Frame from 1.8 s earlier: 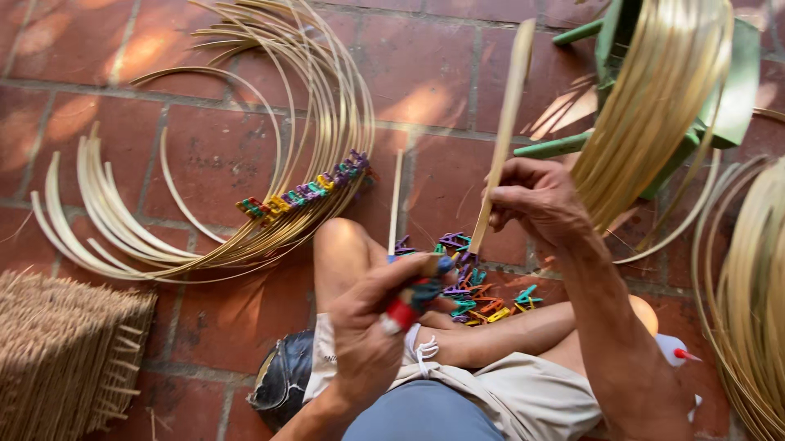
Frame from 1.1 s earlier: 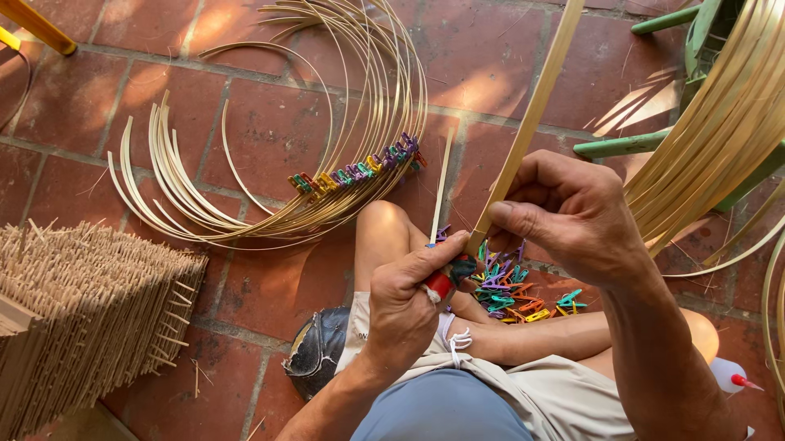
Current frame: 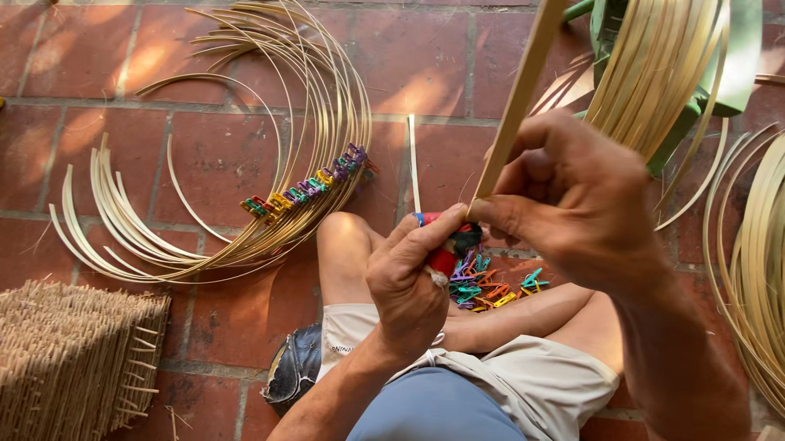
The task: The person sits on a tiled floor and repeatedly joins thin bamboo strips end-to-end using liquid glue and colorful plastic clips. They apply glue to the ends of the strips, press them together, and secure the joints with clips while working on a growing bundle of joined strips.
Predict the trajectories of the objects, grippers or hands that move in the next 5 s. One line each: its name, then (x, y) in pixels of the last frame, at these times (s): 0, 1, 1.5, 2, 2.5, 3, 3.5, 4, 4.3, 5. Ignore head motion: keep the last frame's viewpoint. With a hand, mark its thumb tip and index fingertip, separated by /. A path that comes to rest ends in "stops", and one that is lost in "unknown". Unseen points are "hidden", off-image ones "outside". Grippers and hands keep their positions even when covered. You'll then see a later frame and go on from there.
white glue bottle with red nozzle: (684, 328) (684, 328) (685, 340) (707, 275) (559, 265) (565, 258) (555, 246) (703, 303) (676, 304) (676, 304)
flat bamboo strip: (524, 86) (457, 164) (455, 170) (482, 158) (470, 144) (472, 144) (479, 143) (459, 159) (455, 153) (467, 145)
thin curved bamboo strip: (415, 178) (469, 226) (469, 279) (433, 233) (405, 225) (402, 223) (408, 221) (451, 224) (451, 263) (422, 226)
left hand: (442, 249)/(459, 209) (454, 361)/(453, 302) (450, 345)/(443, 294) (484, 322)/(481, 271) (476, 310)/(473, 257) (476, 305)/(482, 249) (478, 304)/(478, 249) (464, 323)/(460, 281) (469, 317)/(463, 280) (471, 321)/(470, 284)
right hand: (473, 203)/(490, 155) (485, 336)/(477, 289) (669, 339)/(715, 357) (662, 286)/(722, 264) (573, 302)/(564, 235) (586, 294)/(562, 240) (563, 282)/(570, 224) (690, 299)/(731, 294) (662, 320)/(698, 321) (514, 275)/(514, 264)

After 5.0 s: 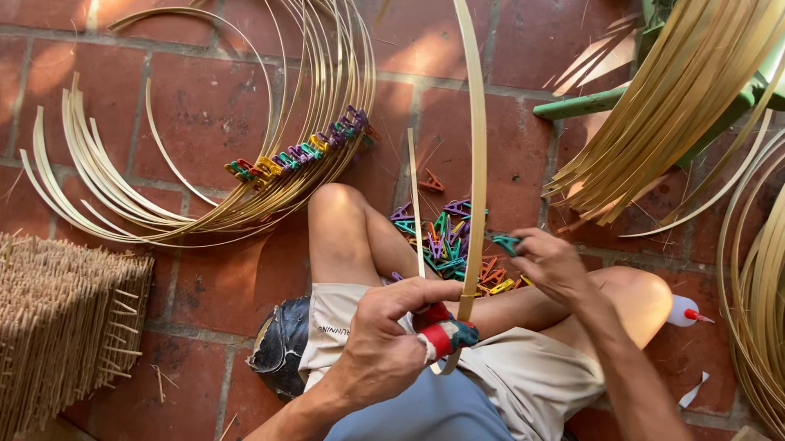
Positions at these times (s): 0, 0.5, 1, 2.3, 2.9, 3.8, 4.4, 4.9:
bundle of clipped bamboo strips: (300, 165) (300, 165) (300, 165) (300, 165) (300, 165) (300, 165) (320, 149) (416, 76)
flat bamboo strip: (478, 129) (554, 137) (536, 120) (576, 122) (307, 141) (345, 72) hidden hidden
thin curved bamboo strip: (417, 220) (414, 236) (412, 220) (406, 237) outside (80, 222) hidden hidden
teal plastic clip: (507, 244) (508, 352) (502, 339) hidden hidden (252, 173) (274, 160) (373, 88)
red-orange plastic clip: (430, 181) (430, 181) (430, 181) (411, 339) (292, 227) (242, 180) (265, 166) (363, 94)
left hand: (463, 333)/(465, 291) (469, 365)/(497, 314) (461, 357)/(480, 313) (446, 380)/(468, 365) outside (234, 194)/(246, 186) (269, 187)/(267, 175) (359, 121)/(358, 108)
right hand: (513, 265)/(514, 253) (541, 381)/(499, 329) (486, 198)/(483, 184) (433, 362)/(396, 307) (566, 234)/(567, 225) (441, 224)/(443, 219) (345, 153)/(342, 149) (435, 76)/(432, 72)

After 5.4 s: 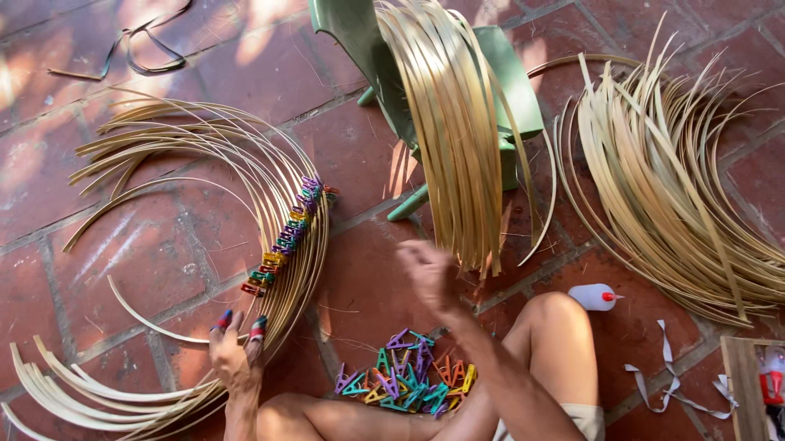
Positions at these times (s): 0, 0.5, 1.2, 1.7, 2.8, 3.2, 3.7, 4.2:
thin curved bamboo strip: hidden hidden hidden (364, 325) (379, 393) (371, 411) (306, 432) (292, 434)
flat bamboo strip: hidden hidden hidden hidden (497, 104) (550, 145) (304, 314) (264, 331)
left hand: (258, 324)/(240, 310) (373, 372)/(369, 354) (393, 377)/(391, 358) (299, 256)/(325, 209) outside outside outside outside
right hand: (403, 254)/(403, 246) (488, 214)/(487, 213) (491, 189)/(492, 191) (437, 382)/(434, 377) (509, 192)/(507, 190) (544, 214)/(540, 210) (319, 397)/(320, 381) outside/(279, 427)

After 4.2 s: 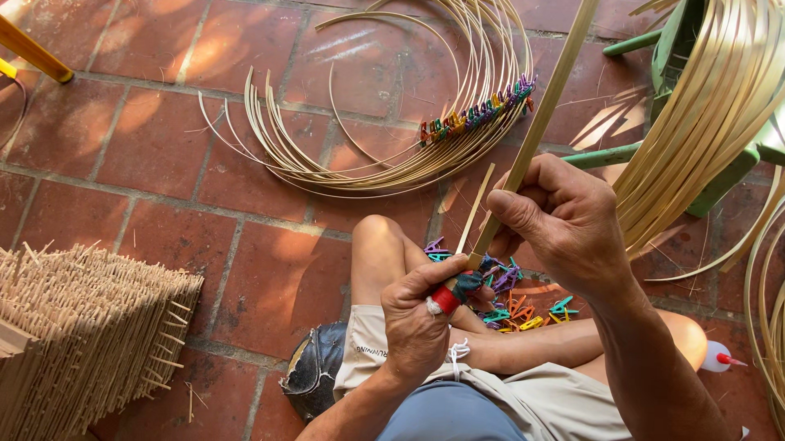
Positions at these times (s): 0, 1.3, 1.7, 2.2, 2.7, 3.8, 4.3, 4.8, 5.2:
white glue bottle with red nozzle: (716, 356) (716, 356) (716, 356) (725, 358) (766, 313) (661, 315) (767, 291) (720, 345) (720, 345)
thin curved bamboo strip: (472, 218) (504, 249) (502, 245) (515, 301) (491, 236) (461, 232) (471, 226) (498, 355) (494, 225)
flat bamboo strip: (543, 116) (574, 190) (542, 179) (523, 176) (559, 176) (558, 168) (539, 171) (512, 187) (512, 186)
left hand: (461, 285)/(466, 261) (535, 349)/(544, 298) (510, 339)/(511, 296) (499, 345)/(498, 302) (529, 336)/(533, 286) (533, 318)/(544, 270) (511, 311)/(520, 267) (496, 327)/(494, 287) (495, 338)/(494, 299)
right hand: (499, 199)/(495, 192) (548, 321)/(532, 263) (777, 352)/(781, 348) (707, 334)/(752, 346) (707, 328)/outside (658, 346)/(638, 276) (725, 300)/(784, 281) (698, 359)/(759, 377) (509, 293)/(499, 284)

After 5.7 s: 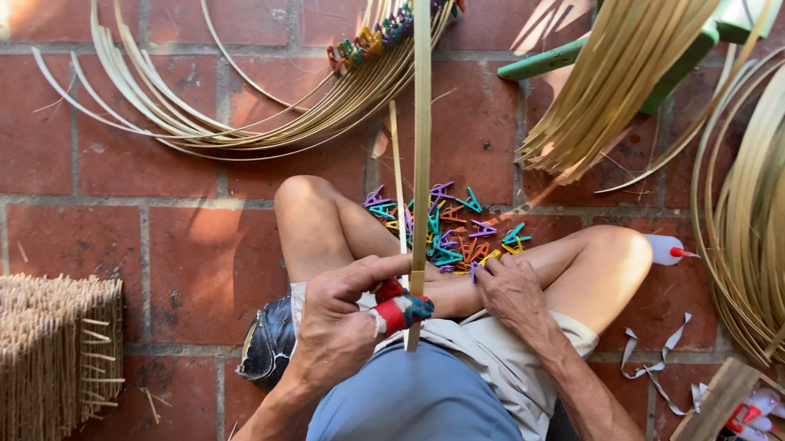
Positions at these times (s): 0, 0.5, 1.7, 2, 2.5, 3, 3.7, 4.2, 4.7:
thin curved bamboo strip: (400, 202) (395, 212) (425, 176) (395, 212) (378, 203) (377, 216) outside (150, 126) (131, 123)
flat bamboo strip: (422, 129) (471, 123) (438, 98) (521, 103) (557, 86) (318, 94) outside (372, 2) hidden
purple plastic clip: (476, 269) (487, 301) (462, 305) (490, 317) (438, 299) (371, 275) outside hidden hidden
teal plastic clip: hidden hidden hidden (538, 138) (384, 315) (224, 255) outside (301, 96) (307, 80)
left hand: (418, 309)/(419, 263) (437, 330)/(444, 287) (426, 334)/(435, 284) (442, 335)/(455, 291) (425, 364)/(445, 334) (251, 309)/(270, 270) outside (294, 113)/(296, 96) (330, 144)/(341, 121)
right hand: (481, 282)/(484, 275) (516, 320)/(503, 286) (470, 203)/(469, 195) (537, 142)/(542, 126) (402, 343)/(358, 269) (636, 165)/(665, 127) (616, 244)/(629, 241) (659, 215)/(663, 213) (663, 141)/(655, 141)

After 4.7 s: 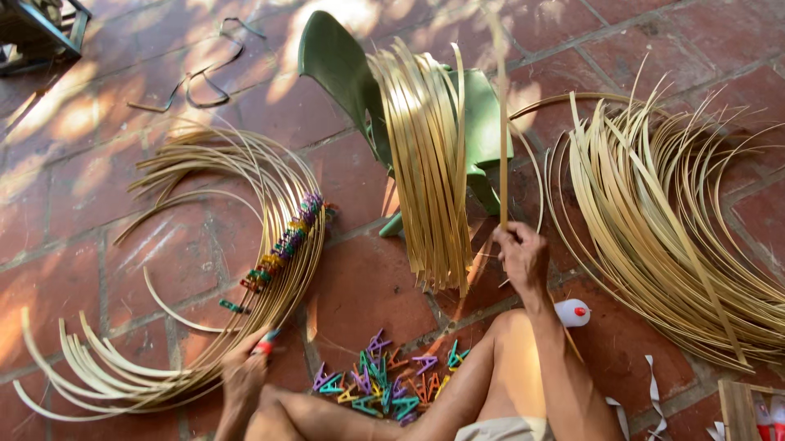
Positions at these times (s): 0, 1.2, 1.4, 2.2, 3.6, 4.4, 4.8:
thin curved bamboo strip: (504, 172) (300, 397) (318, 381) (294, 339) hidden (302, 379) (320, 386)
flat bamboo strip: (461, 141) (461, 141) (459, 157) (267, 256) (286, 270) (303, 316) (309, 319)
left hand: (261, 343)/(267, 320) (217, 426)/(216, 374) (274, 428)/(278, 385) (305, 414)/(305, 384) (301, 416)/(304, 385) outside/(346, 425) outside/(372, 422)
right hand: (499, 233)/(497, 233) (461, 258)/(469, 255) (472, 254)/(472, 255) (294, 350)/(292, 343) (297, 351)/(302, 348) outside/(340, 383) (580, 313)/(590, 301)

